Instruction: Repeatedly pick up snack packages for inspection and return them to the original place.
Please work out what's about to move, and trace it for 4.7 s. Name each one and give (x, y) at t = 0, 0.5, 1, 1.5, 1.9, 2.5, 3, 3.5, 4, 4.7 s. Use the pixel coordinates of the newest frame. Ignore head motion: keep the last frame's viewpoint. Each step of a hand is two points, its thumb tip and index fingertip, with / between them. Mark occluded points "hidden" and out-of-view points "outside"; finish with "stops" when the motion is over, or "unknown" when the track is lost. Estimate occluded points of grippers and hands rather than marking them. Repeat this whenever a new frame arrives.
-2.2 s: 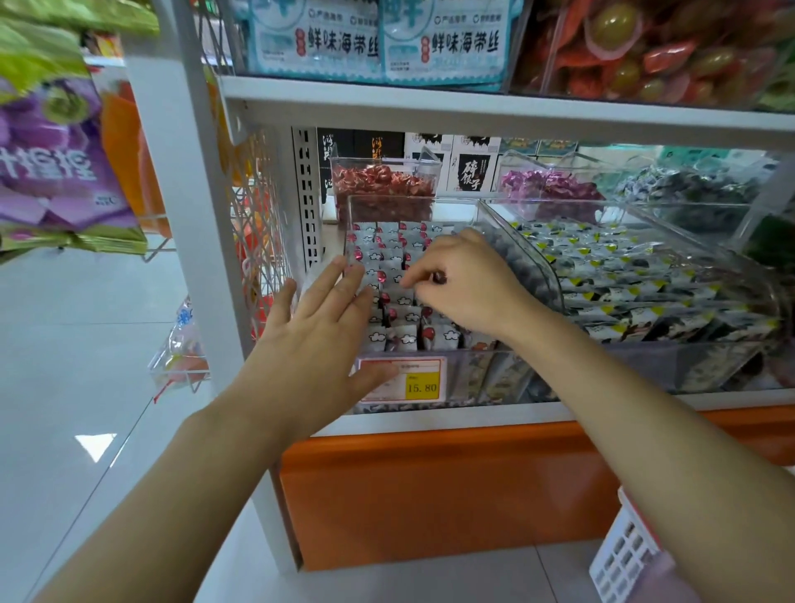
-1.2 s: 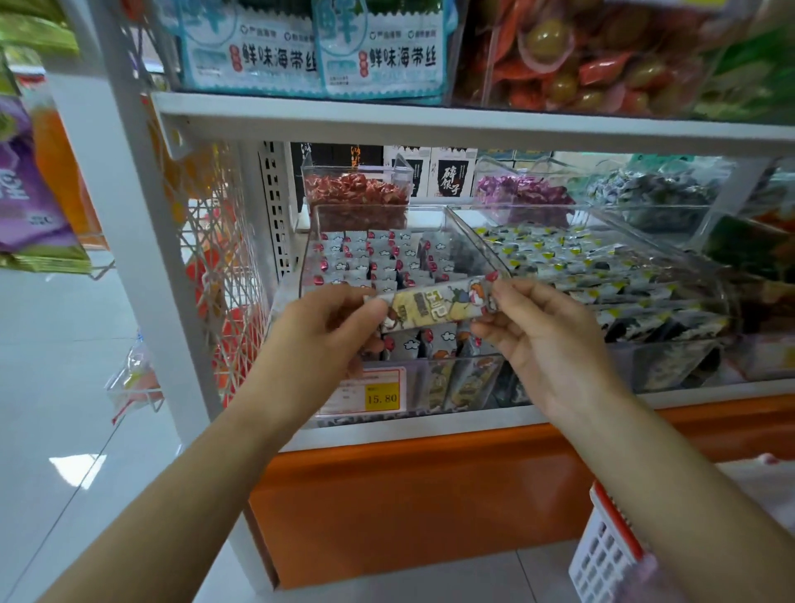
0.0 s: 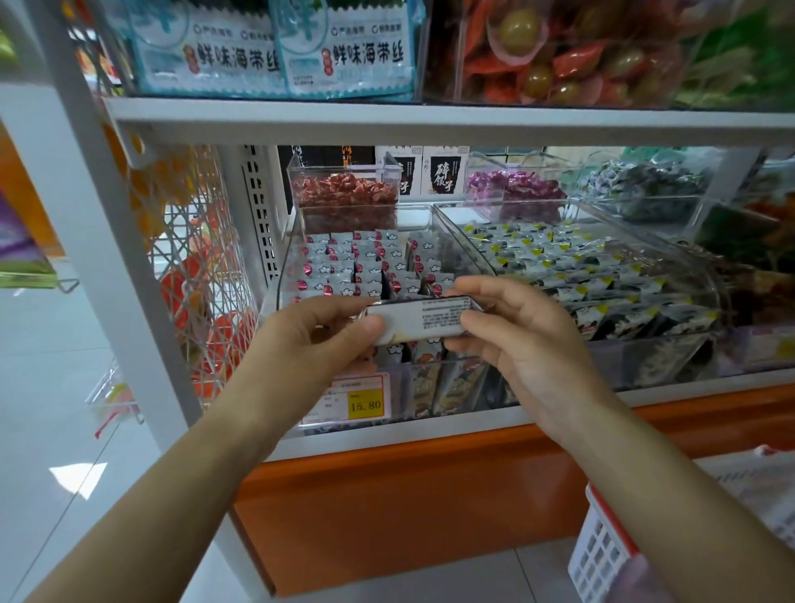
small white and yellow cartoon snack packet: (420, 320) (424, 339) (408, 358) (402, 354) (413, 358) (413, 287) (404, 289) (348, 299) hidden hidden
left hand: (378, 317)/(384, 299) (391, 347)/(397, 302) (378, 335)/(377, 356) (372, 337)/(376, 336) (377, 352)/(385, 336) (327, 291)/(332, 264) (362, 344)/(354, 326) (339, 344)/(334, 312) (323, 341)/(309, 297) (313, 299)/(308, 254)
right hand: (458, 315)/(449, 288) (452, 309)/(455, 324) (437, 325)/(435, 339) (433, 323)/(431, 339) (452, 337)/(443, 346) (449, 273)/(446, 255) (421, 261)/(431, 252) (323, 313)/(338, 286) (354, 275)/(336, 278) (423, 221)/(420, 224)

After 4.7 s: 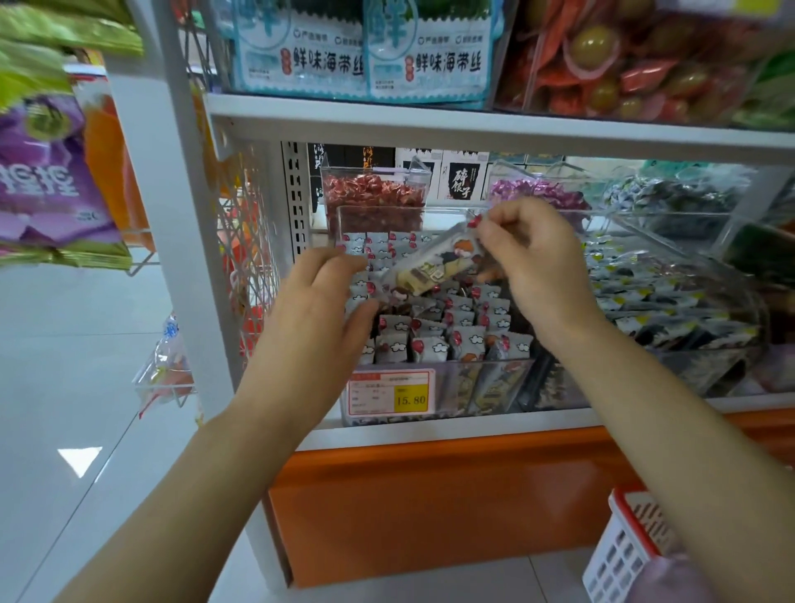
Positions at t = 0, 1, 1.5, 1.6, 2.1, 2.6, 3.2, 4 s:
small white and yellow cartoon snack packet: (432, 265) (450, 295) (448, 307) (451, 305) (463, 324) (450, 350) (458, 351) (467, 272)
left hand: (373, 293)/(367, 250) (382, 295)/(399, 283) (407, 305)/(400, 278) (420, 297)/(412, 270) (432, 330)/(435, 295) (420, 313)/(415, 333) (432, 340)/(428, 327) (382, 290)/(385, 262)
right hand: (479, 224)/(478, 227) (519, 296)/(519, 304) (509, 287)/(502, 291) (497, 297)/(504, 293) (488, 301)/(488, 309) (472, 313)/(474, 330) (481, 322)/(476, 338) (492, 266)/(509, 241)

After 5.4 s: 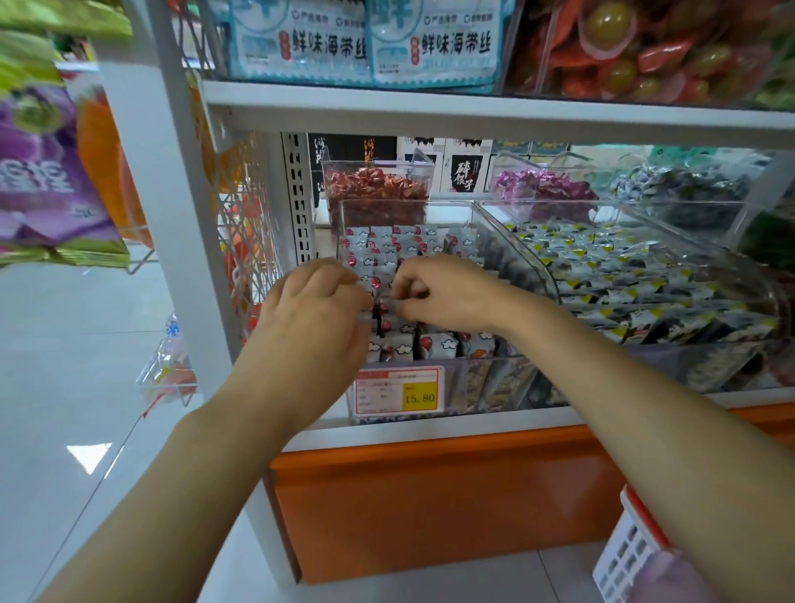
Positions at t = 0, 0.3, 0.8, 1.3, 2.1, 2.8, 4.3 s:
small white and yellow cartoon snack packet: hidden hidden hidden (389, 291) (455, 292) (455, 290) (464, 344)
left hand: (366, 313)/(376, 287) (365, 314)/(374, 293) (366, 313)/(374, 291) (359, 304)/(368, 281) (400, 292)/(403, 288) (401, 298)/(412, 280) (433, 319)/(427, 340)
right hand: (389, 303)/(389, 300) (395, 328)/(396, 314) (381, 321)/(389, 301) (378, 283)/(384, 280) (512, 283)/(509, 286) (518, 297)/(503, 293) (482, 306)/(482, 321)

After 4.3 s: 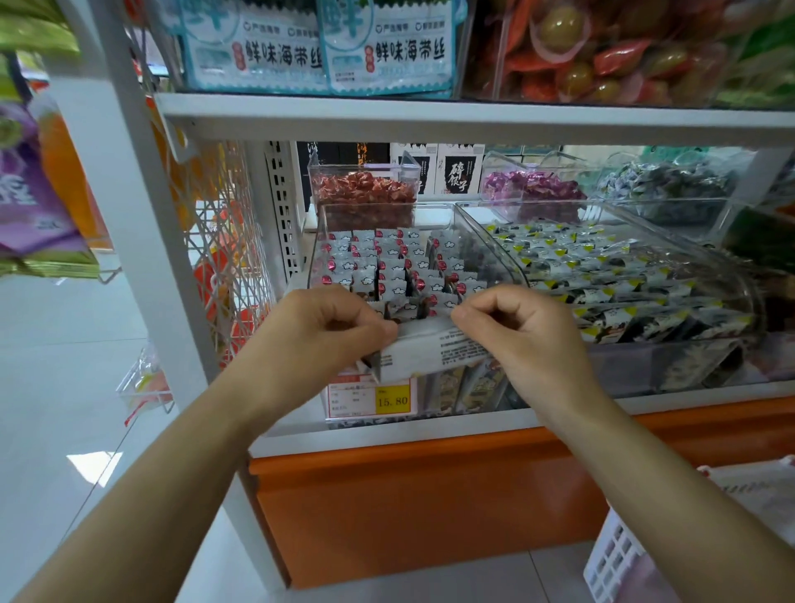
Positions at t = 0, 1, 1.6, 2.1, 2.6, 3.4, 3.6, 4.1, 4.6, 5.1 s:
small white and yellow cartoon snack packet: (430, 347) (418, 324) (386, 265) hidden hidden hidden hidden hidden hidden hidden
small white and yellow cartoon snack packet: hidden hidden hidden hidden (359, 258) (435, 307) (432, 305) (439, 290) (441, 302) (445, 322)
left hand: (399, 322)/(393, 343) (374, 300)/(385, 303) (368, 312)/(345, 273) (367, 324)/(331, 260) (361, 322)/(328, 258) (370, 291)/(383, 300) (362, 292)/(373, 309) (367, 290)/(369, 296) (385, 292)/(382, 303) (403, 318)/(409, 287)
right hand: (449, 309)/(447, 324) (467, 307)/(437, 311) (377, 251)/(390, 230) (365, 263)/(349, 270) (355, 261)/(359, 263) (499, 298)/(486, 298) (495, 308)/(483, 308) (511, 300)/(508, 302) (504, 292)/(496, 299) (485, 297)/(476, 309)

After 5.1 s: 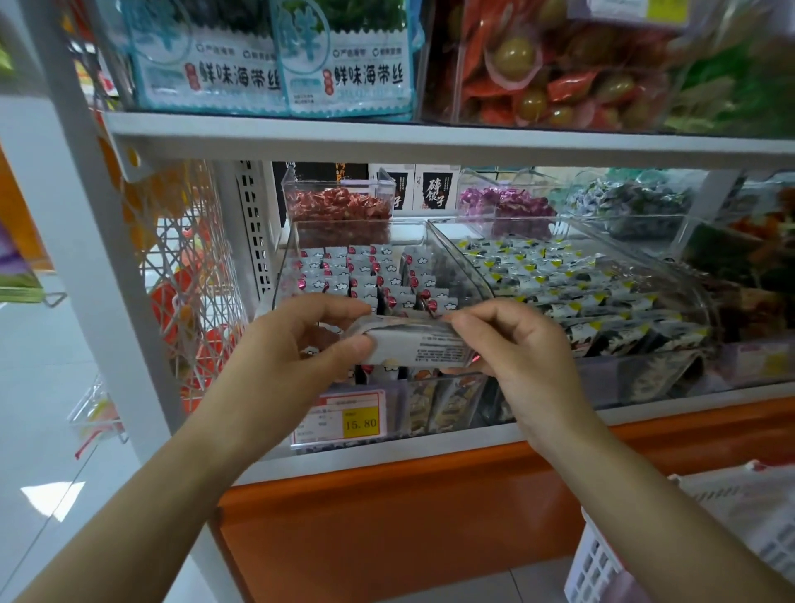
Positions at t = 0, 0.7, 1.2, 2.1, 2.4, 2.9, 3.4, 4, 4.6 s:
small white and yellow cartoon snack packet: (411, 342) (411, 352) (411, 273) hidden hidden hidden hidden hidden hidden
small white and yellow cartoon snack packet: hidden hidden hidden hidden (330, 270) (382, 261) (414, 317) (408, 310) (409, 341)
left hand: (365, 340)/(373, 307) (371, 328)/(367, 337) (344, 300)/(323, 244) (343, 334)/(296, 250) (344, 335)/(297, 251) (315, 293)/(292, 241) (354, 318)/(364, 325) (340, 315)/(344, 323) (372, 349)/(347, 334)
right hand: (452, 316)/(443, 328) (447, 318)/(436, 334) (431, 275)/(446, 249) (340, 247)/(331, 250) (325, 267)/(333, 268) (429, 230)/(431, 235) (476, 299)/(473, 304) (483, 307)/(480, 305) (454, 322)/(450, 311)

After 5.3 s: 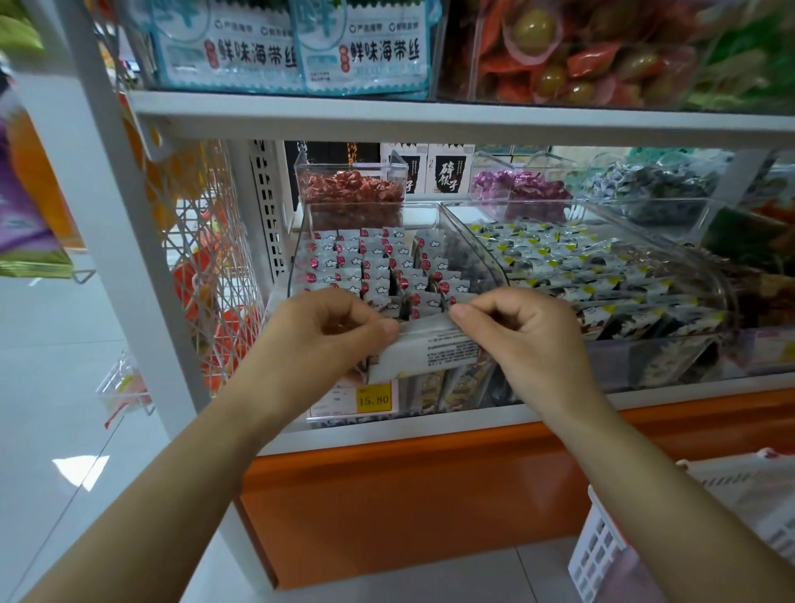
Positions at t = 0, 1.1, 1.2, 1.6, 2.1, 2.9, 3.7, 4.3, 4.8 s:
small white and yellow cartoon snack packet: (424, 347) (412, 334) (408, 320) (421, 262) (360, 234) hidden hidden hidden hidden
small white and yellow cartoon snack packet: hidden hidden hidden hidden hidden (344, 239) (415, 280) stops
left hand: (399, 323)/(390, 335) (377, 322)/(386, 320) (368, 306)/(382, 311) (358, 265)/(338, 235) (351, 292)/(318, 248) (353, 300)/(320, 242) (354, 271)/(341, 238) (362, 276)/(366, 292) (356, 288)/(368, 279)
right hand: (450, 307)/(445, 325) (464, 298)/(439, 318) (464, 292)/(432, 287) (437, 253)/(448, 234) (345, 232)/(361, 219) (341, 252)/(342, 248) (467, 253)/(459, 260) (473, 284)/(472, 284) (474, 290)/(477, 287)

